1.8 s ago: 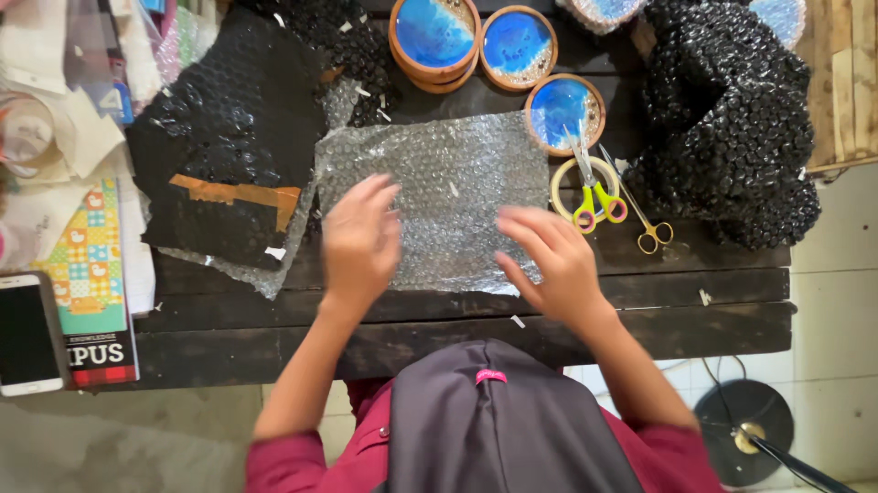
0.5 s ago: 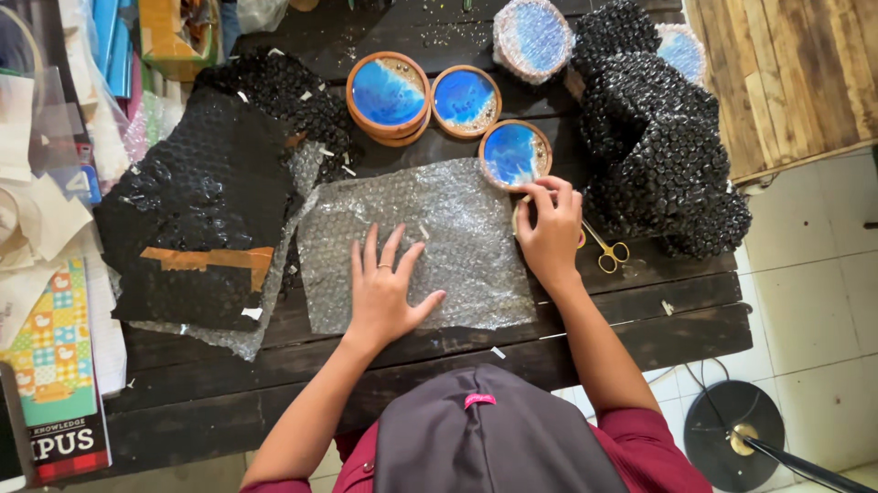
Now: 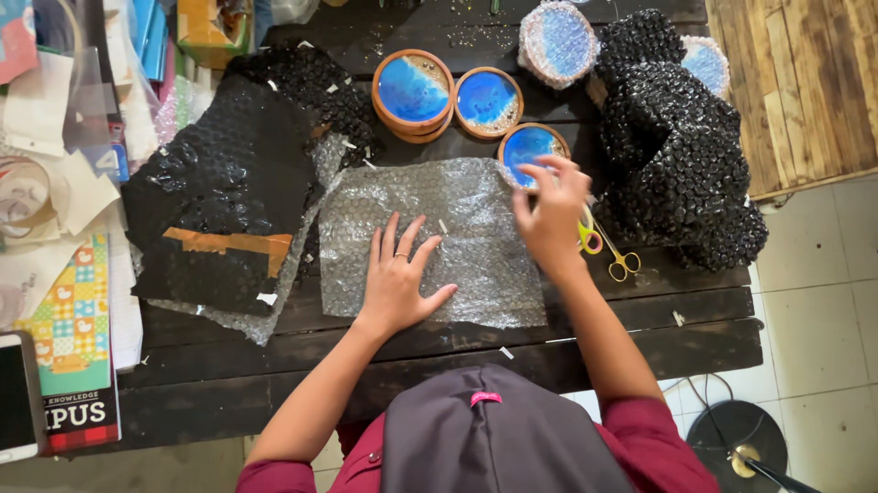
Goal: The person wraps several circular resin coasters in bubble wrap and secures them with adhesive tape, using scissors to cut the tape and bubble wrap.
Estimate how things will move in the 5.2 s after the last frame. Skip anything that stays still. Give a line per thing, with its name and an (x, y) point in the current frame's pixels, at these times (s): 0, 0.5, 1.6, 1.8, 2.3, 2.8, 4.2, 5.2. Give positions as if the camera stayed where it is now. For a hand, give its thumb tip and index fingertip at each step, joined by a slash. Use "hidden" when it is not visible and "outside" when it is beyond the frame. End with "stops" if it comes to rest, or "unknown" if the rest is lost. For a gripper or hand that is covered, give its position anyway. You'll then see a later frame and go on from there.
round wooden resin coaster: (413, 88) (411, 89) (429, 236) stops
left hand: (454, 288)/(437, 238) (453, 286)/(437, 239) (396, 249)/(390, 228) (396, 249)/(390, 228) (394, 248)/(387, 230) (394, 248)/(388, 232) (325, 275)/(301, 251) (327, 261)/(314, 249)
right hand: (518, 188)/(522, 169) (427, 127)/(428, 126) (468, 234)/(466, 210) (467, 234)/(464, 211) (463, 232)/(463, 211) (463, 233)/(461, 212) (522, 205)/(538, 205) (515, 217)/(528, 219)

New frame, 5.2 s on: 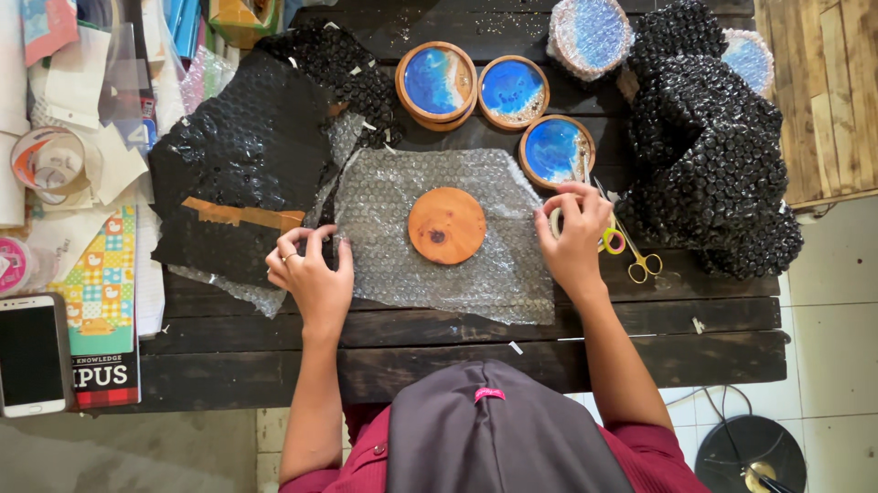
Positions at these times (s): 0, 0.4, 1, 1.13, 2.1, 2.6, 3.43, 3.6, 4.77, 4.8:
left hand: (345, 246)/(333, 233) (345, 240)/(339, 232) (357, 236)/(356, 230) (368, 235)/(367, 228) (434, 241)/(434, 231) (456, 247)/(457, 235) (460, 245)/(462, 229) (461, 248)/(463, 232) (447, 236)/(452, 225) (445, 234)/(448, 222)
right hand: (535, 212)/(549, 215) (530, 219)/(549, 210) (532, 227)/(533, 210) (524, 226)/(526, 203) (446, 229)/(441, 188) (461, 225)/(440, 204) (487, 225)/(482, 202) (477, 232)/(470, 215) (462, 216)/(476, 221) (462, 216)/(476, 221)

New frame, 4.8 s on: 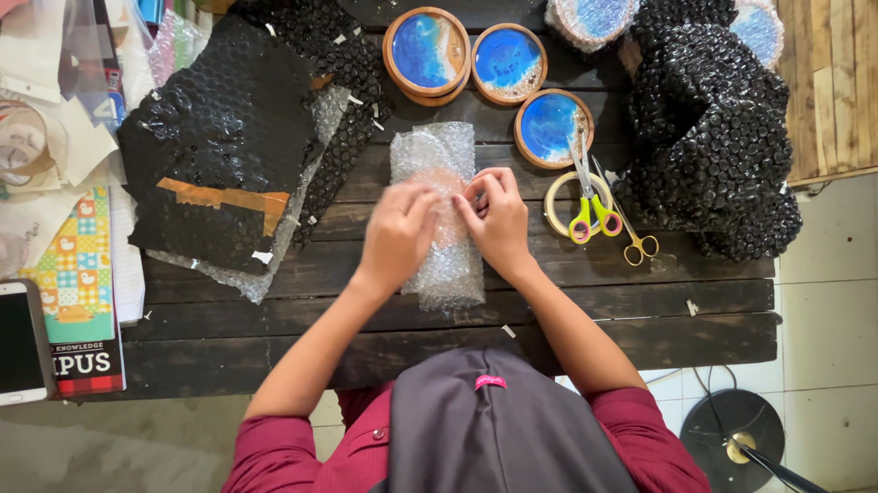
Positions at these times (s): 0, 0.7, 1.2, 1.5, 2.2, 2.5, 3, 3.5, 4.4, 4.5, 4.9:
scissors with lime-green handles: (589, 197) (589, 197) (589, 197) (589, 197) (589, 197) (589, 197) (589, 197) (587, 189) (582, 191) (582, 204) (589, 239)
left hand: (438, 214)/(441, 202) (391, 154)/(406, 133) (395, 142)/(409, 117) (420, 147)/(428, 132) (455, 121)/(466, 109) (473, 221)/(457, 171) (492, 254)/(455, 178) (490, 252)/(461, 185) (539, 218)/(538, 209) (540, 217)/(537, 210) (543, 211)/(539, 210)
right hand: (456, 196)/(471, 201) (458, 196)/(452, 192) (457, 195)/(451, 191) (457, 194)/(450, 188) (460, 192)/(455, 186) (462, 191)/(456, 186) (468, 192)/(472, 165) (572, 216)/(573, 191) (575, 226)/(597, 210) (578, 226)/(590, 211) (554, 242)/(592, 220)

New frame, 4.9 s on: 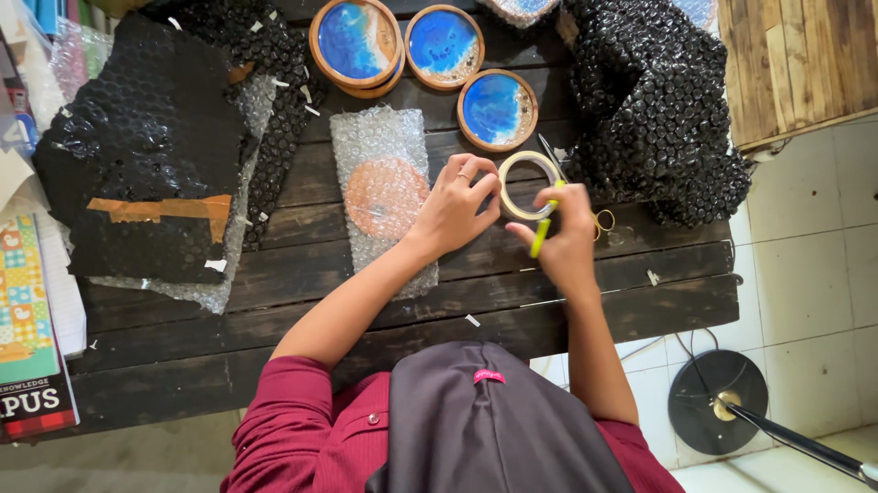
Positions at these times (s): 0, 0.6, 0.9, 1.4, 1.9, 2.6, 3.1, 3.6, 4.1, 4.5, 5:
scissors with lime-green handles: (546, 219) (542, 219) (536, 218) (540, 222) (556, 218) (545, 225) (540, 202) (539, 200) (514, 198) stops
roll of cream adhesive tape: (531, 185) (535, 181) (532, 182) (528, 183) (510, 183) (506, 181) (475, 179) (459, 193) (456, 208) stops
left hand: (496, 196)/(491, 195) (489, 189)/(492, 178) (496, 188)/(492, 182) (492, 186)/(490, 182) (489, 184)/(486, 179) (488, 196)/(476, 194) (471, 183)/(468, 182) (475, 166)/(470, 160) (474, 188)/(465, 184) stops
right hand: (508, 225)/(543, 200) (515, 213)/(530, 204) (513, 217)/(525, 206) (510, 215)/(526, 210) (500, 213)/(532, 213) (480, 214)/(513, 220) (481, 215)/(510, 195) (546, 242)/(559, 196) (528, 237)/(530, 191) (521, 240)/(518, 195) (538, 220)/(523, 196)

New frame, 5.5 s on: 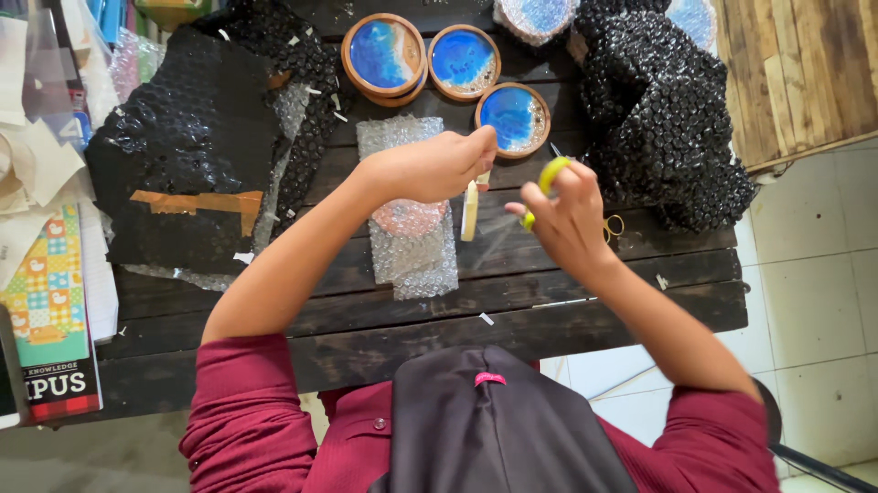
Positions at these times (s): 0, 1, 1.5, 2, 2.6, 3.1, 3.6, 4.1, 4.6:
clear bubble wrap sheet: (407, 207) (407, 207) (407, 207) (407, 207) (407, 207) (408, 199) (408, 201) (386, 223) (395, 219)
round wooden resin coaster: (409, 201) (409, 201) (409, 201) (409, 201) (409, 201) (409, 193) (404, 195) (388, 222) (388, 222)
scissors with lime-green handles: (525, 212) (545, 191) (532, 186) stops
roll of cream adhesive tape: (471, 211) (519, 196) stops
small cut piece of tape: (484, 177) (437, 201) (441, 214) (443, 224) (461, 209) hidden hidden hidden hidden
left hand: (494, 169)/(486, 166) (426, 193)/(422, 196) (436, 210)/(433, 211) (435, 224)/(432, 222) (410, 196)/(425, 189) (429, 174)/(421, 173) (418, 186)/(422, 180) (392, 205)/(387, 198) (396, 204)/(394, 204)
right hand: (514, 202)/(526, 185) (539, 216)/(559, 202) (528, 221)/(540, 196) (436, 232)/(450, 220) (462, 208)/(458, 207) (446, 214)/(444, 215) (451, 202)/(446, 203) (446, 208)/(437, 200) (424, 236)/(424, 235)

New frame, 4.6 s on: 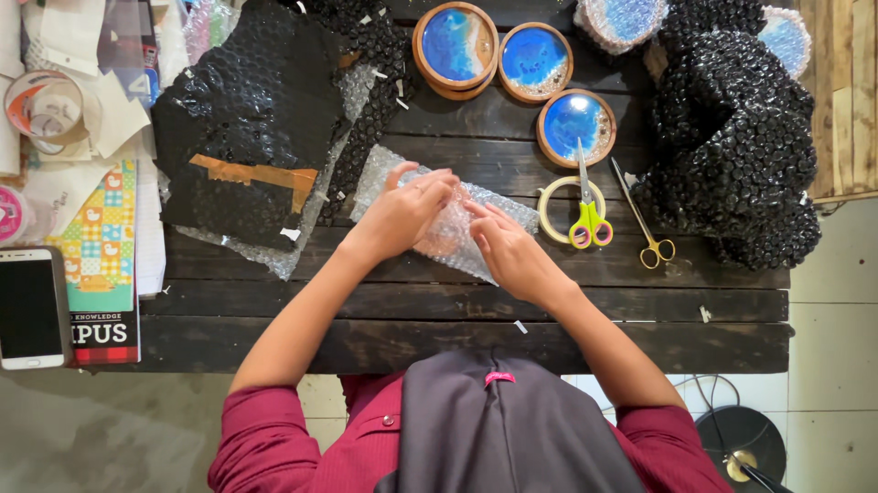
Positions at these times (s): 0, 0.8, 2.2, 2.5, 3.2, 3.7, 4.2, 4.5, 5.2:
small cut piece of tape: hidden (518, 207) hidden (453, 187) (456, 187) (456, 189) (455, 187) (455, 188) hidden
left hand: (446, 201)/(445, 200) (446, 201)/(442, 196) (451, 195)/(446, 173) (452, 194)/(447, 172) (454, 196)/(448, 167) (451, 195)/(447, 173) (451, 194)/(445, 172) (450, 195)/(444, 169) (445, 191)/(442, 165)
right hand: (472, 237)/(471, 236) (522, 204)/(517, 204) (453, 187)/(459, 182) (458, 190)/(463, 184) (461, 188)/(465, 180) (460, 181)/(461, 177) (459, 180)/(459, 174) (458, 180)/(461, 176) (457, 189)/(465, 186)

